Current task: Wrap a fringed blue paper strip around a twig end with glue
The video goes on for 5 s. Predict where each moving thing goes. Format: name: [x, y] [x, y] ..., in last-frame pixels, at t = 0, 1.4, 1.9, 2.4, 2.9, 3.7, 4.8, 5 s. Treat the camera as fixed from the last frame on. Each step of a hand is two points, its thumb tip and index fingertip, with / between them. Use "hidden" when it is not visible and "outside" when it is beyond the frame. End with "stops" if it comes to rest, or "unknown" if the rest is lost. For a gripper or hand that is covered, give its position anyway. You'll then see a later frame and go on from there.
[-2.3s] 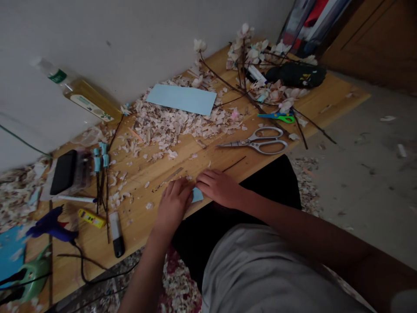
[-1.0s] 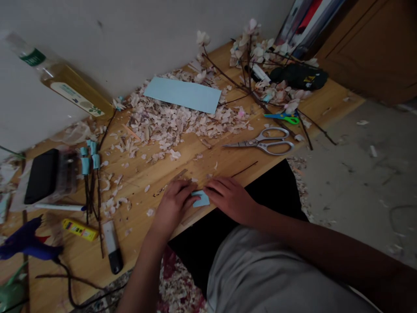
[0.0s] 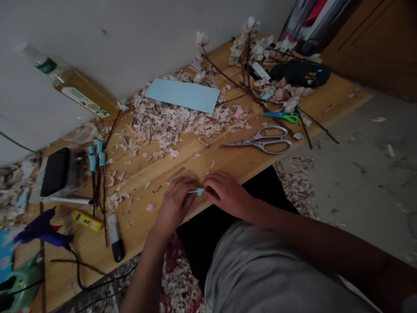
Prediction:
small light blue paper strip: [198, 191] [208, 186] [209, 185] [210, 184] [211, 186] [211, 183] [212, 187] [212, 189]
thin brown twig: hidden hidden [261, 167] [262, 168] hidden hidden [254, 176] [255, 174]
left hand: [195, 194]/[198, 190] [210, 185]/[205, 181] [212, 184]/[208, 182] [215, 185]/[210, 180] [216, 185]/[211, 182] [208, 188]/[211, 181] [209, 190]/[213, 184] [210, 195]/[213, 186]
right hand: [207, 191]/[205, 192] [213, 182]/[207, 179] [215, 182]/[212, 182] [217, 183]/[214, 183] [217, 185]/[213, 185] [216, 184]/[215, 182] [217, 189]/[215, 184] [218, 191]/[214, 187]

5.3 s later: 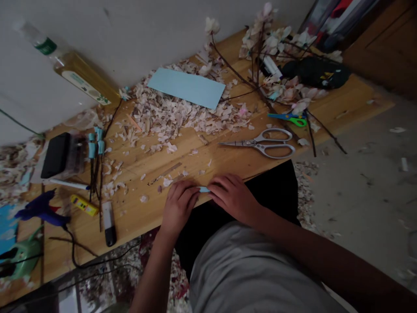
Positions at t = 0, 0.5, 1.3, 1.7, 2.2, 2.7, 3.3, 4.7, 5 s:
small light blue paper strip: [204, 190] [202, 190] [201, 191] [202, 191] [199, 191] [198, 192] [198, 192] [196, 196] [198, 196]
thin brown twig: [247, 178] hidden hidden hidden hidden [212, 188] [233, 178] [206, 185] [206, 185]
left hand: [197, 195]/[200, 190] [197, 196]/[198, 187] [202, 201]/[199, 187] [198, 196]/[198, 190] [194, 194]/[195, 188] [197, 196]/[197, 186] [196, 196]/[197, 190] [196, 200]/[190, 194] [196, 204]/[192, 192]
right hand: [212, 195]/[208, 190] [210, 195]/[206, 187] [210, 194]/[207, 190] [209, 193]/[206, 187] [208, 193]/[203, 190] [219, 192]/[214, 190] [199, 195]/[196, 191] [203, 194]/[197, 193] [206, 193]/[201, 191]

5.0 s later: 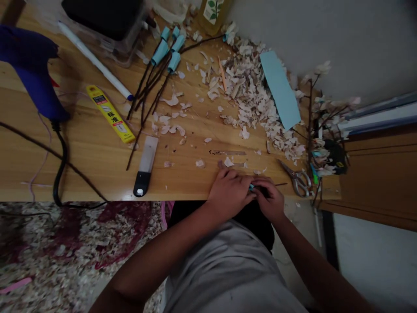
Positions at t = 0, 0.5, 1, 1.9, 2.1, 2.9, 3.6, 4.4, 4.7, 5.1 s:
small light blue paper strip: [251, 188] [250, 188] [250, 183] [248, 181] [249, 180] [248, 183] [245, 181] [248, 183] [246, 183] [246, 180]
thin brown twig: [277, 184] [279, 185] [287, 184] [268, 186] [272, 185] [282, 187] stops
left hand: [258, 195]/[250, 182] [255, 190]/[249, 186] [253, 184]/[256, 180] [245, 181]/[246, 178] [245, 181]/[247, 178] [249, 185]/[249, 181] [247, 184]/[247, 179] [250, 187]/[248, 180] [249, 187]/[247, 180] [245, 183]/[246, 178]

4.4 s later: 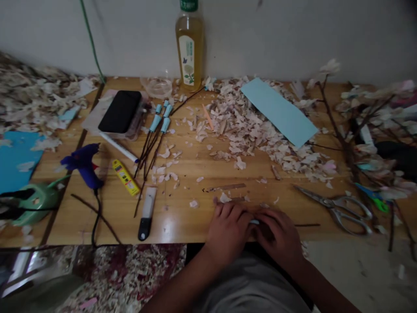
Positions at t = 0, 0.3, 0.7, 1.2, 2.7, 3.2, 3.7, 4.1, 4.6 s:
small light blue paper strip: [254, 222] [252, 222] [249, 219] [250, 217] [250, 218] [249, 217] [250, 217] [249, 217] [247, 213]
thin brown twig: [297, 225] [297, 228] [300, 225] [293, 219] [286, 222] [284, 221] [304, 223] [296, 224] [293, 223]
left hand: [255, 228]/[253, 218] [253, 227]/[252, 218] [249, 221]/[250, 215] [249, 219]/[249, 214] [253, 221]/[252, 213] [253, 221]/[252, 212] [251, 219]/[253, 213] [248, 219]/[251, 213] [249, 217]/[250, 208]

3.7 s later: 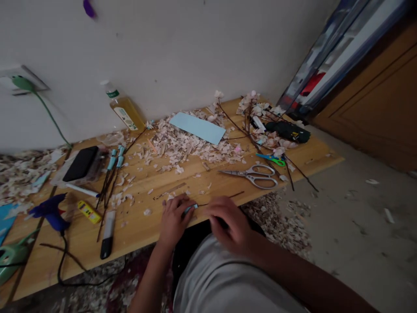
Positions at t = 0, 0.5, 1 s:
right hand: [205, 215]/[199, 210] [198, 209]/[194, 206] [196, 205]/[192, 204]

